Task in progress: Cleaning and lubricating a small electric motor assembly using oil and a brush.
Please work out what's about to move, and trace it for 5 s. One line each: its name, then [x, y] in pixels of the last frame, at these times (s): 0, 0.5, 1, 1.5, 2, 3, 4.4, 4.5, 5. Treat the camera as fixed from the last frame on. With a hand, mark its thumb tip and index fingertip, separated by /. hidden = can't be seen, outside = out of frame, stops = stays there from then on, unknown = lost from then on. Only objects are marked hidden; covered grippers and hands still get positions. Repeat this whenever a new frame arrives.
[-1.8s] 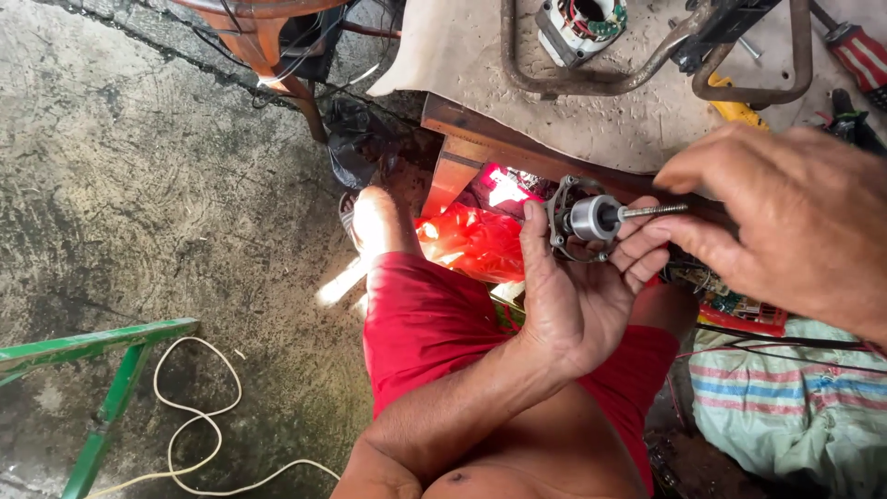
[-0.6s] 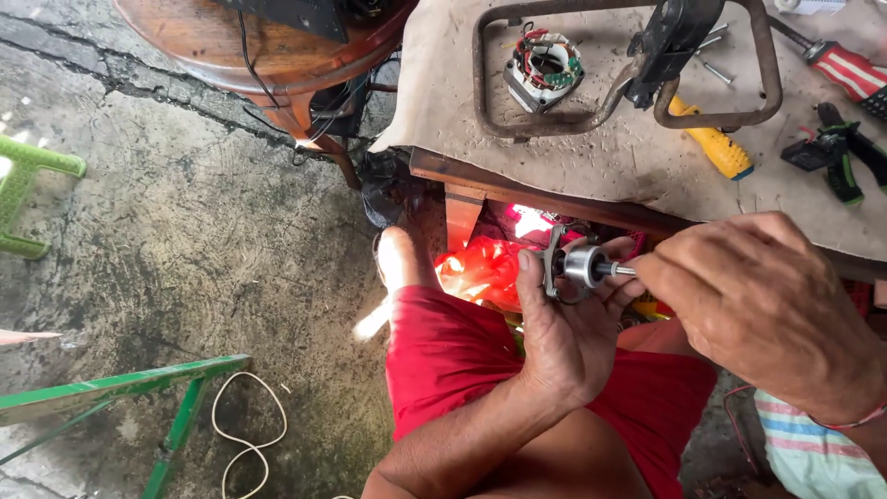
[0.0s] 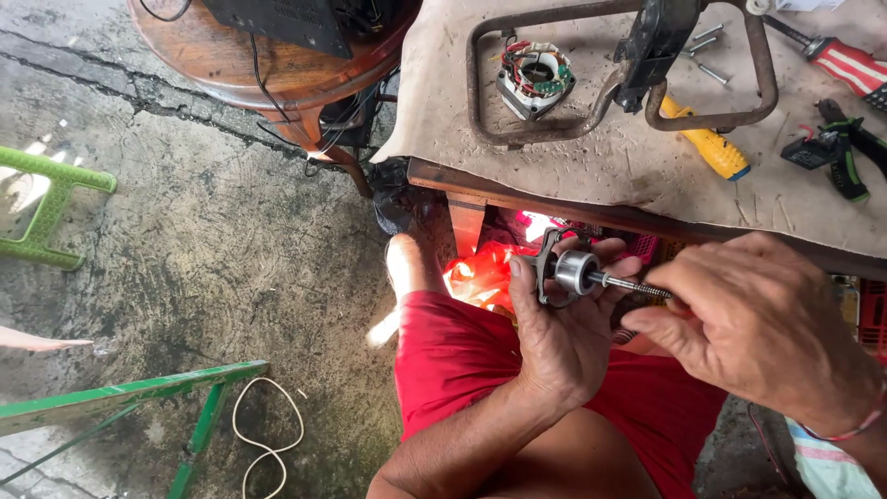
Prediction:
motor rotor with shaft and end bracket: [575, 272] [584, 278] [582, 282] [577, 281] [585, 285] [582, 278] [594, 279] [598, 277] [621, 282]
left hand: [516, 263]/[575, 243] [522, 267]/[583, 245] [520, 270]/[580, 247] [517, 274]/[578, 248] [530, 272]/[588, 254] [524, 259]/[597, 254] [535, 259]/[598, 250] [538, 258]/[602, 250] [556, 258]/[613, 246]
right hand: [629, 309]/[665, 297] [639, 296]/[680, 313] [639, 318]/[640, 277] [646, 309]/[633, 289] [636, 318]/[642, 280] [655, 290]/[644, 296] [653, 325]/[686, 326] [661, 315]/[693, 337] [685, 315]/[692, 316]

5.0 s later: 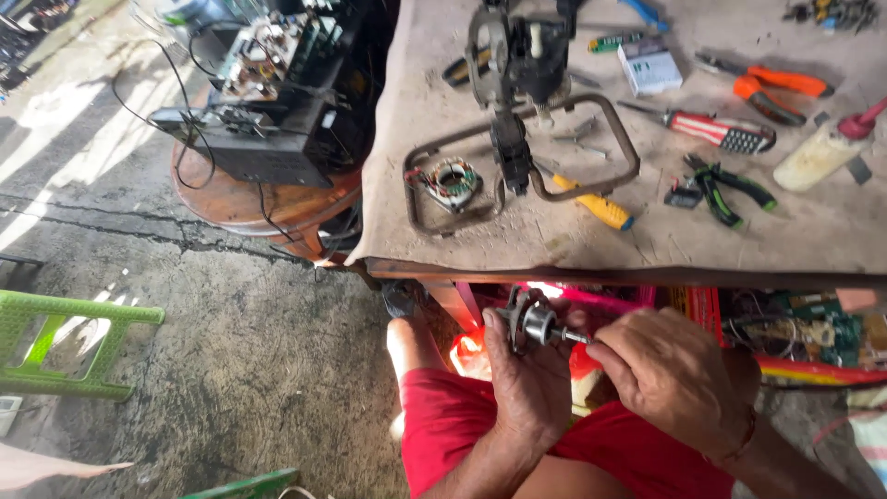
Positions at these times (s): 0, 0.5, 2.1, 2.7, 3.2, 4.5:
motor rotor with shaft and end bracket: [538, 324] [544, 318] [685, 139] [675, 152] [664, 150] [664, 150]
tubular metal fan stand with motor housing: [511, 147] [511, 147] [511, 147] [451, 81] [348, 193] [304, 220]
left hand: [487, 313]/[535, 295] [493, 318]/[545, 293] [532, 146]/[459, 108] [488, 83]/[443, 50] [312, 198]/[374, 148] [386, 214]/[385, 212]
right hand: [588, 343]/[599, 344] [604, 340]/[631, 355] [658, 166]/[695, 102] [675, 205]/[713, 134] [593, 222]/[624, 155] [476, 347]/[489, 205]

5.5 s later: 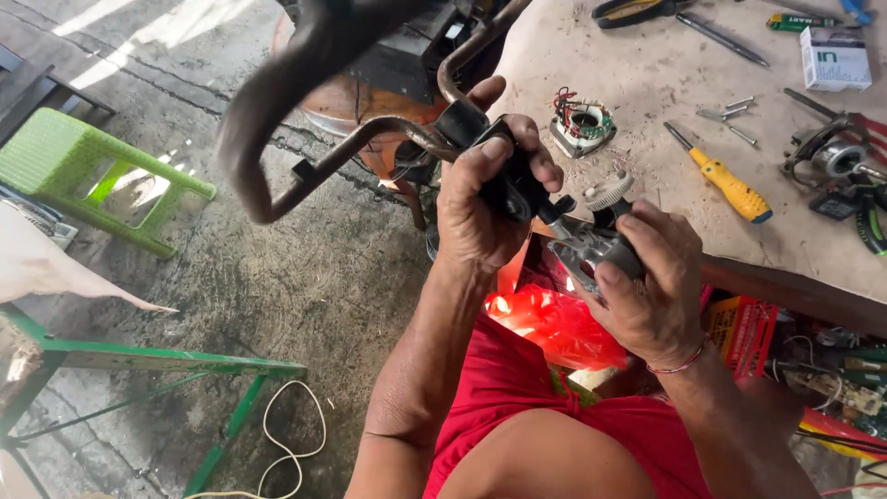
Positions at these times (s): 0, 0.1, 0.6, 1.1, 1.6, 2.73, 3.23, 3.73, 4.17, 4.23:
tubular metal fan stand with motor housing: [499, 166] [499, 173] [500, 196] [495, 227] [515, 233] [362, 183] [428, 168] [463, 211] [476, 217] [478, 215]
blue-handled paintbrush: [854, 7] hidden hidden hidden hidden outside [756, 106] [677, 238] [556, 220] [539, 215]
left hand: [500, 143]/[500, 95] [501, 151]/[504, 119] [485, 183]/[502, 111] [474, 205]/[518, 160] [481, 203]/[525, 176] [371, 234]/[395, 222] [409, 152]/[437, 143] [433, 169]/[476, 169] [455, 172]/[482, 188] [458, 169]/[483, 193]
right hand: [579, 255]/[605, 268] [577, 272]/[593, 281] [568, 335]/[623, 236] [559, 349]/[598, 266] [549, 279]/[561, 259] outside unknown

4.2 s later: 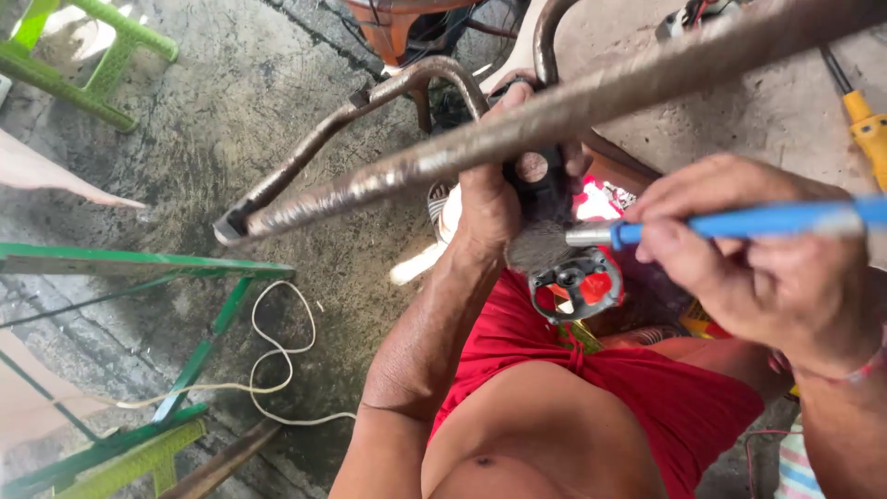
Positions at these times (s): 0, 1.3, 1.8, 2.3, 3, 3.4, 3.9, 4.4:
tubular metal fan stand with motor housing: [532, 169] [522, 177] [509, 174] [582, 153] [536, 133] [562, 146] [568, 135] [575, 163]
blue-handled paintbrush: [679, 230] [799, 279] [802, 247] [696, 348] [793, 271] outside [700, 402] [596, 417]
left hand: [516, 98]/[546, 138] [618, 183]/[633, 138] [476, 126]/[575, 126] [544, 81]/[607, 64] [521, 135]/[509, 79] [538, 130]/[485, 46] [564, 132]/[440, 31] [601, 181]/[494, 77]
right hand: [699, 224]/[687, 233] [742, 249]/[746, 242] [740, 219]/[736, 218] [671, 349]/[664, 321] [777, 290]/[793, 256] [885, 338]/[847, 305] [671, 417]/[681, 408] [583, 383]/[563, 371]

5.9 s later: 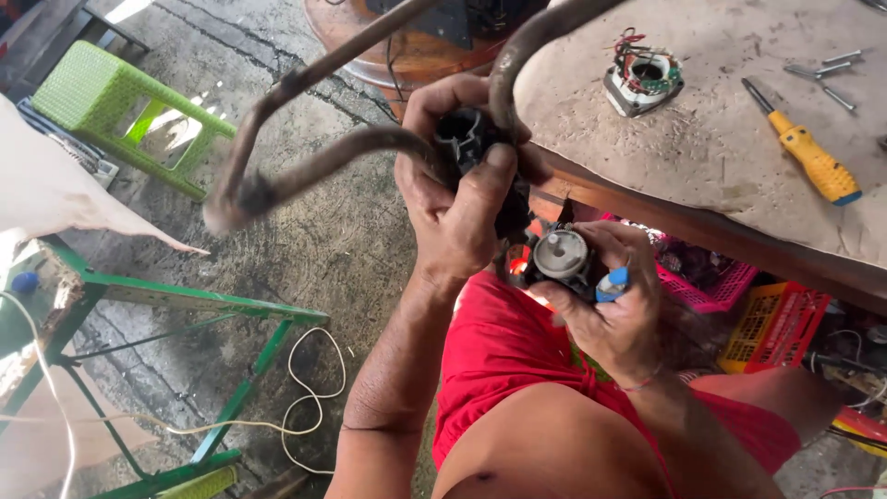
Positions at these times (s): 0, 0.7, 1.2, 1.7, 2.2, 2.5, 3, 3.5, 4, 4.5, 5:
tubular metal fan stand with motor housing: [485, 166] [480, 159] [478, 170] [467, 160] [459, 160] [474, 160] [475, 188] [410, 196] [433, 158] [511, 128] [570, 163]
blue-handled paintbrush: [611, 284] [601, 285] [596, 292] [683, 290] [625, 215] [591, 208] [593, 236] [761, 72] [740, 74] stops
yellow-handled screwdriver: [809, 152] [809, 152] [809, 152] [809, 152] [809, 152] [809, 152] [809, 152] [805, 170] [802, 184] [842, 244] [765, 167]
left hand: [503, 149]/[488, 95] [521, 202]/[457, 152] [523, 206]/[561, 178] [478, 205]/[511, 189] [465, 185]/[488, 147] [463, 193]/[489, 149] [472, 217]/[466, 224] [463, 204]/[484, 213] [479, 183]/[504, 183] [526, 174]/[550, 161] [549, 205]/[575, 175]
right hand: [539, 287]/[583, 231] [543, 263]/[585, 216] [533, 259]/[583, 216] [776, 295]/[696, 246] [638, 241]/[656, 227] [576, 229]/[565, 213] [552, 228]/[546, 209] [769, 108]/[744, 70] [821, 145]/[781, 125] [769, 243]/[757, 215] [655, 202]/[659, 198]

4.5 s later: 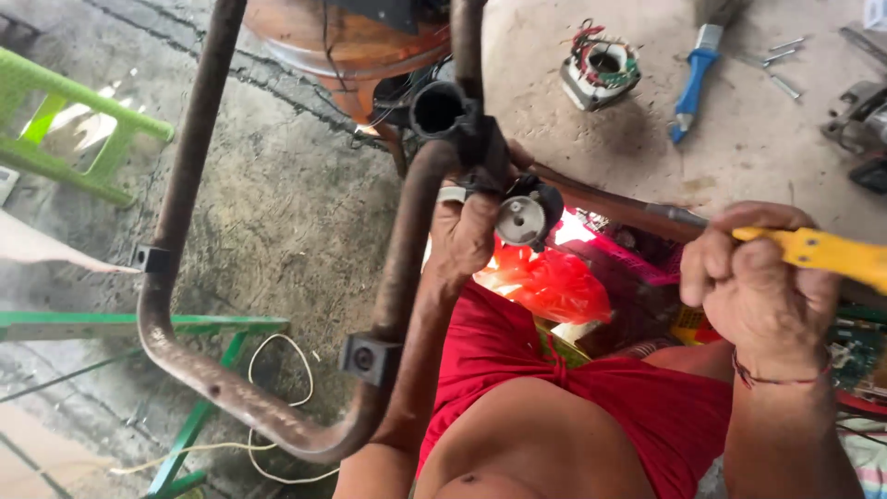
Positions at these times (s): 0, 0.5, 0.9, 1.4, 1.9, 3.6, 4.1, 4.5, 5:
tubular metal fan stand with motor housing: [468, 141] [534, 178] [545, 170] [560, 172] [555, 173] [493, 131] [498, 123] [516, 134] [477, 110]
blue-handled paintbrush: [699, 67] [699, 67] [699, 67] [699, 67] [699, 67] [611, 275] [617, 242] [669, 262] [671, 287]
yellow-handled screwdriver: [804, 249] [734, 182] [715, 177] [737, 218] [714, 278] [736, 98] stops
left hand: [489, 194]/[512, 174] [516, 228]/[539, 187] [523, 230]/[549, 195] [534, 230]/[559, 197] [530, 230]/[552, 211] [450, 191]/[518, 196] [431, 188]/[514, 181] [484, 147]/[524, 128] [450, 177]/[498, 181]
right hand: [736, 252]/[722, 222] [626, 220]/[628, 213] [609, 235]/[606, 225] [624, 248]/[620, 239] [597, 270]/[610, 248] [661, 240]/[621, 234] [629, 238]/[671, 205] [668, 251]/[676, 221] [683, 298]/[681, 251]

